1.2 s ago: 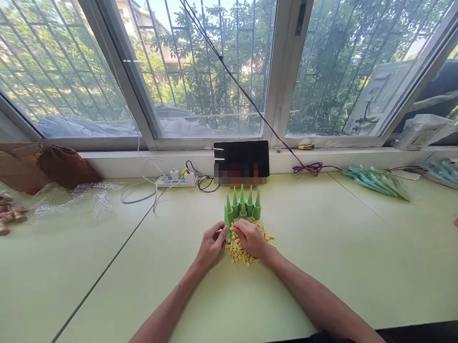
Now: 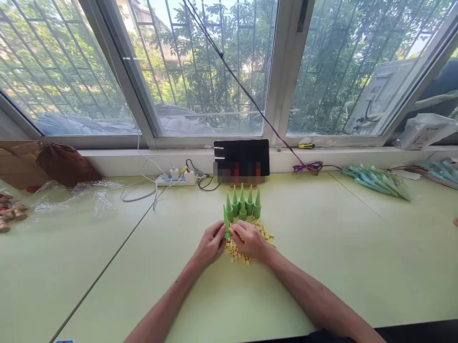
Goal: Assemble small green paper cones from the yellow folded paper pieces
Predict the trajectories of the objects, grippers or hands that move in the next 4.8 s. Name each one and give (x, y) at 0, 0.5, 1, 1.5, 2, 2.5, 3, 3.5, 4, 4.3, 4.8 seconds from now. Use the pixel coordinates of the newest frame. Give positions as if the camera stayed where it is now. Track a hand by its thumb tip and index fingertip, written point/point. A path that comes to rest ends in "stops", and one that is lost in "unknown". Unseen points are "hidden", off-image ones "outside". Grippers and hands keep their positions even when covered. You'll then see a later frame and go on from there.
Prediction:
green paper cone: (227, 227) (227, 227) (211, 219) (216, 230) stops
left hand: (230, 226)/(227, 236) (230, 226)/(226, 236) (216, 219)/(214, 227) (215, 225)/(214, 229) (208, 216)/(206, 225) (211, 217)/(211, 226) (211, 217)/(211, 226) (214, 219)/(213, 227) (226, 233)/(228, 233) stops
right hand: (232, 231)/(233, 238) (232, 230)/(232, 237) (234, 226)/(231, 226) (234, 227)/(232, 231) (222, 244)/(222, 245) (227, 246)/(220, 249) (229, 242)/(224, 249) (232, 238)/(224, 245) (231, 229)/(227, 230) (230, 231)/(229, 234) (231, 230)/(230, 234)

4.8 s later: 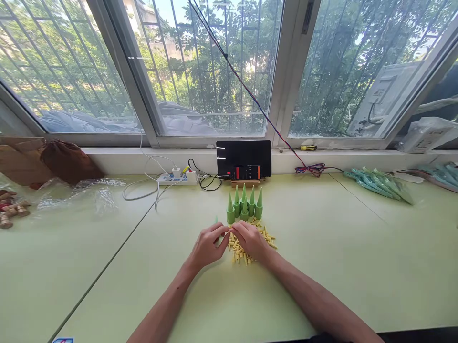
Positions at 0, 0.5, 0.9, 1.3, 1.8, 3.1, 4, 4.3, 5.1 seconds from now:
green paper cone: (216, 229) (216, 229) (216, 230) (216, 230) (216, 231) (214, 224) (218, 219) stops
left hand: (227, 233)/(231, 235) (227, 230)/(228, 238) (225, 228)/(227, 235) (226, 227)/(227, 234) (216, 219)/(217, 224) (217, 224)/(220, 218) (221, 223)/(228, 219) stops

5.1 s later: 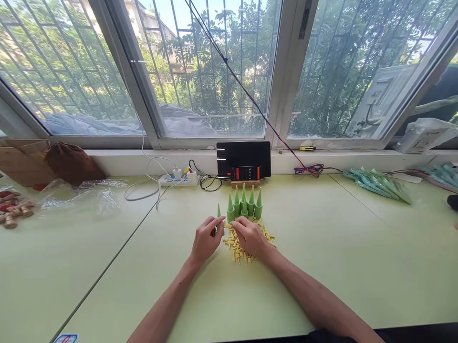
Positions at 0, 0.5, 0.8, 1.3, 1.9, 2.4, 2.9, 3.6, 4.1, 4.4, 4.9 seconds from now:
green paper cone: (218, 219) (219, 219) (222, 219) (227, 222) (227, 222) (231, 220) (238, 224) (239, 230) (238, 226) (238, 223) (233, 225)
pile of yellow folded paper pieces: (246, 245) (246, 245) (246, 245) (248, 246) (249, 246) (249, 246) (254, 249) (255, 243) stops
left hand: (222, 223)/(227, 220) (223, 224)/(228, 220) (225, 225)/(230, 221) (233, 232)/(234, 219) (234, 233)/(234, 217) (248, 261)/(237, 214) (255, 265)/(246, 220) (258, 257)/(250, 218) (254, 246)/(248, 214) (253, 243)/(248, 213) (248, 241)/(241, 215)
right hand: (236, 226)/(229, 227) (236, 227)/(229, 229) (234, 228)/(228, 227) (235, 224)/(235, 225) (234, 225)/(234, 224) (235, 228)/(237, 230) (243, 235)/(243, 238) (244, 246)/(252, 252) (242, 239)/(251, 244) (242, 237)/(247, 241) (239, 237)/(242, 239)

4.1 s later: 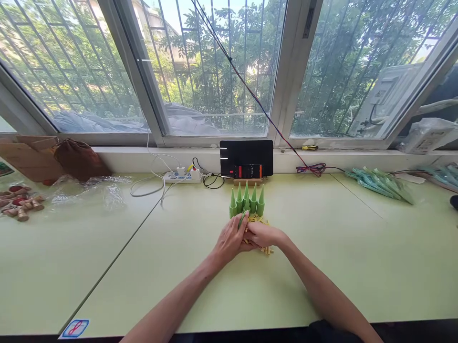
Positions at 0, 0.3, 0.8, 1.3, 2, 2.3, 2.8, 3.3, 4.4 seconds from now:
green paper cone: (240, 223) (240, 220) (235, 221) (235, 223) (252, 235) (249, 231) (247, 230) (243, 228) (243, 228)
pile of yellow folded paper pieces: (256, 237) (257, 236) (255, 239) (255, 239) (250, 227) stops
left hand: (255, 243)/(250, 211) (254, 239)/(250, 209) (249, 237)/(243, 212) (251, 239)/(243, 213) (258, 255)/(266, 227) (254, 247)/(262, 224) (249, 246)/(261, 223) (249, 244)/(253, 218) (247, 232)/(250, 221)
right hand: (244, 236)/(252, 240) (243, 234)/(248, 237) (241, 233)/(244, 235) (247, 236)/(251, 243) (259, 253)/(258, 259) (254, 248)/(250, 251) (248, 241)/(243, 240) (251, 234)/(248, 238) (253, 231)/(248, 231)

